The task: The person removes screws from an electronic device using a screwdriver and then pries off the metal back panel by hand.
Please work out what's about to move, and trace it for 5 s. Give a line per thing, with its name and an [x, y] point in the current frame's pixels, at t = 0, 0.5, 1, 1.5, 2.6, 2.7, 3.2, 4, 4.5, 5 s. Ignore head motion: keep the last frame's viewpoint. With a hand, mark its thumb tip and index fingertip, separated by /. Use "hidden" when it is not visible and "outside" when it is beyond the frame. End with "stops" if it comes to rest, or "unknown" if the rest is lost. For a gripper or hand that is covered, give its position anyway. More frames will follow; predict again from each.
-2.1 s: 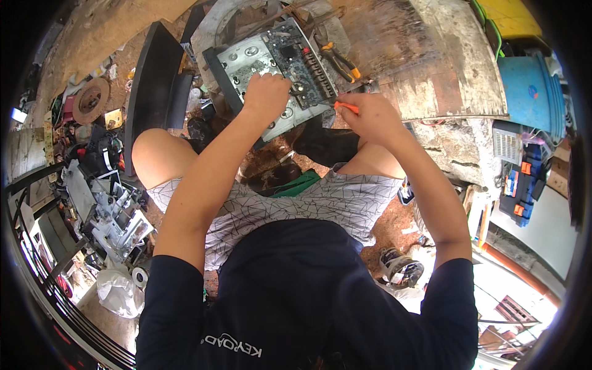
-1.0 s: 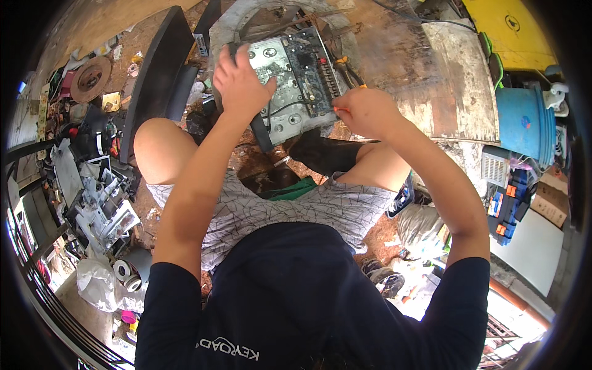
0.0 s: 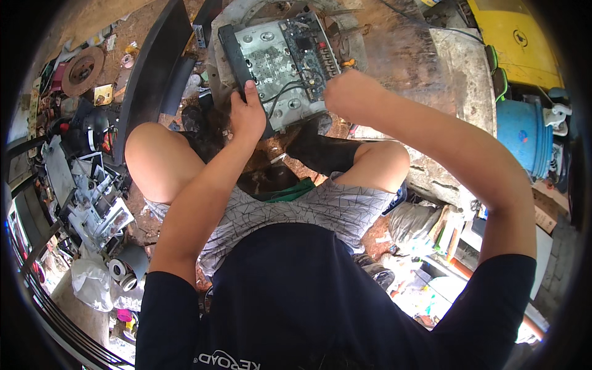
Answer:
orange-handled screwdriver: [326, 96] [343, 97] [340, 97] [344, 105] [342, 104] [342, 100] [335, 104] [321, 105] [325, 103] [329, 106]
left hand: [249, 80]/[243, 96] [257, 81]/[248, 96] [260, 84]/[252, 100] [261, 85]/[252, 100] [311, 111]/[320, 100] [311, 111]/[320, 100] [320, 111]/[320, 105] [312, 103]/[312, 99] [317, 103]/[317, 97] [320, 110]/[315, 105]
right hand: [340, 104]/[347, 106] [347, 97]/[352, 103] [342, 101]/[343, 103] [347, 111]/[346, 105] [339, 110]/[338, 98] [342, 110]/[342, 101] [340, 111]/[345, 111] [324, 115]/[331, 108] [334, 112]/[330, 105] [323, 361]/[304, 358]

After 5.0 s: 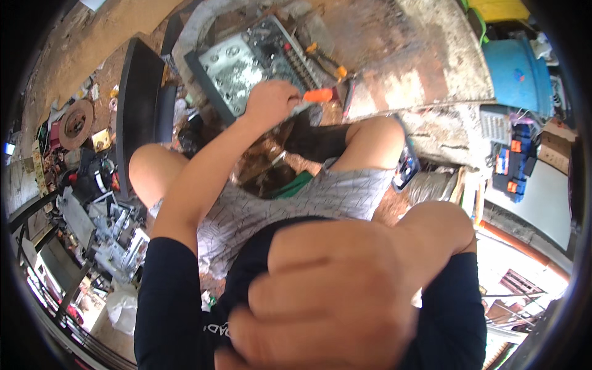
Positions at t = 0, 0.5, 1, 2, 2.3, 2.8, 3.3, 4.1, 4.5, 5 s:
orange-handled screwdriver: [308, 96] [311, 90] [314, 94] [312, 91] [311, 93] [317, 97] [356, 100] [317, 59] [305, 60] [299, 59]
left hand: [300, 102]/[295, 99] [306, 102]/[298, 96] [307, 101]/[298, 95] [291, 106]/[295, 94] [294, 105]/[295, 95] [295, 102]/[292, 95] [296, 100]/[290, 94] [273, 97]/[280, 81] [280, 108]/[280, 87] [286, 111]/[288, 92]
right hand: [281, 356]/[226, 346] outside outside/[272, 349] [312, 92]/[302, 73] [316, 97]/[304, 78] [330, 99]/[318, 86] [371, 105]/[369, 91] [327, 61]/[321, 54] [314, 59]/[308, 54] [301, 60]/[318, 62]

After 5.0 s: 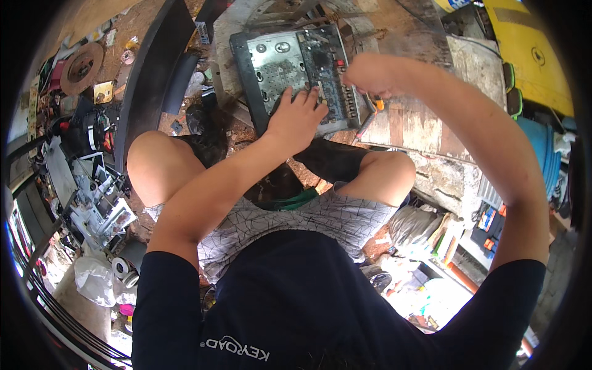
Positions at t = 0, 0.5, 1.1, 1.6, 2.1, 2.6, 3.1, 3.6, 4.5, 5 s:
orange-handled screwdriver: [344, 80] [328, 74] [336, 72] [342, 71] [356, 85] [337, 77] [321, 72] [335, 75] [341, 69] [364, 81]
left hand: [311, 125]/[319, 107] [313, 127]/[320, 107] [316, 129]/[322, 105] [318, 130]/[323, 104] [320, 131]/[324, 105] [321, 134]/[324, 106] [313, 87]/[308, 73] [324, 83]/[325, 79] [320, 77]/[320, 65] [304, 80]/[314, 67]
right hand: [346, 82]/[362, 90] [350, 81]/[343, 75] [348, 88]/[348, 82] [350, 89]/[354, 86] [351, 87]/[353, 89] [339, 81]/[335, 70] [343, 83]/[331, 74] [341, 85]/[340, 47] [343, 70]/[344, 52] [374, 86]/[370, 76]

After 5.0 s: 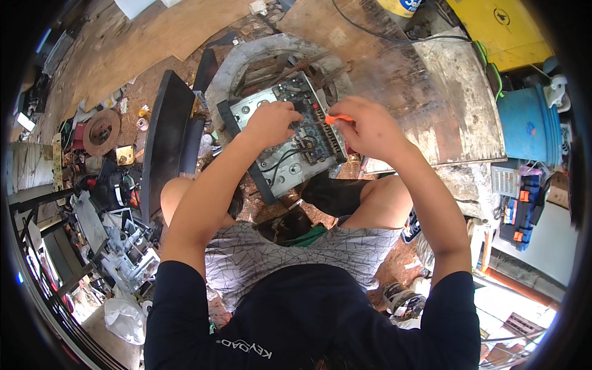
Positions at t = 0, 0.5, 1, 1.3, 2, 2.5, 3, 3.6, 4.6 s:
open metal electronic device with circuit board: [282, 136] [283, 136] [276, 134] [283, 135] [285, 136] [287, 145] [287, 148] [287, 153] [291, 154]
orange-handled screwdriver: [330, 119] [356, 129] [368, 153] [374, 149] [315, 88] [307, 94] [300, 95] [297, 104] [296, 106]
left hand: [290, 129]/[297, 116] [297, 127]/[296, 127] [297, 129]/[292, 125] [292, 140]/[287, 134] [250, 120]/[219, 95] [249, 141]/[222, 113] [276, 135]/[255, 104] [272, 143]/[251, 120] [273, 142]/[257, 123]
right hand: [340, 121]/[334, 113] [370, 134]/[368, 124] [380, 161]/[380, 154] [384, 157]/[384, 147] [324, 88]/[320, 82] [315, 92]/[312, 85] [309, 93]/[305, 88] [307, 103]/[302, 97] [305, 106]/[300, 100]

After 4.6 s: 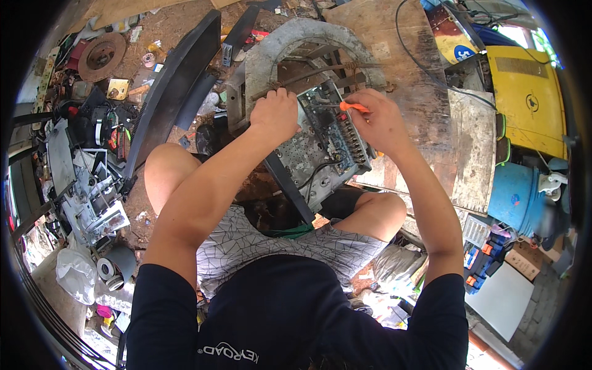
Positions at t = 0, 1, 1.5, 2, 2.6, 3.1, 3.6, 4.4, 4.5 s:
orange-handled screwdriver: [344, 106] [328, 102] [335, 103] [331, 95] [321, 90] [335, 99] [335, 99] [331, 94] [332, 94]
left hand: [296, 128]/[285, 102] [298, 125]/[287, 101] [297, 127]/[287, 101] [300, 126]/[288, 101] [299, 123]/[291, 98] [288, 101]/[292, 92] [293, 97]/[295, 93] [301, 97]/[307, 94] [301, 97]/[306, 95]
right hand: [353, 111]/[350, 102] [341, 112]/[337, 104] [342, 109]/[342, 104] [335, 103]/[339, 95] [339, 106]/[323, 94] [344, 107]/[336, 91] [333, 104]/[330, 87] [339, 102]/[328, 81] [340, 102]/[329, 81]

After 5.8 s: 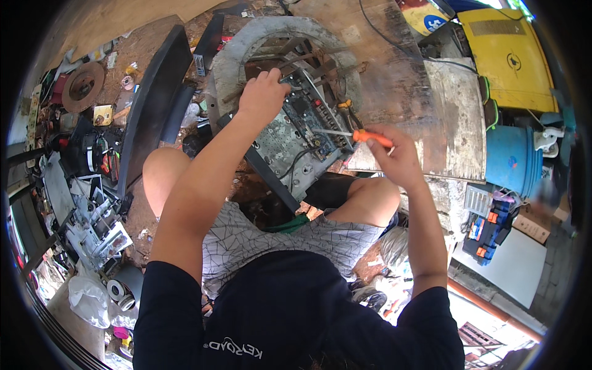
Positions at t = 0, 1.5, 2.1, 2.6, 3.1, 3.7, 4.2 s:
orange-handled screwdriver: [356, 135] [334, 177] [326, 183] [330, 178] [328, 174] [321, 163] [348, 123]
left hand: [283, 98]/[282, 95] [280, 93]/[280, 91] [279, 90]/[280, 86] [277, 95]/[276, 94] [276, 91]/[274, 90] [268, 94]/[270, 88] [268, 91]/[271, 77]
right hand: [371, 140]/[368, 129] [347, 182]/[343, 173] [339, 187]/[335, 178] [343, 183]/[338, 175] [343, 178]/[338, 169] [332, 168]/[325, 161] [344, 141]/[345, 125]

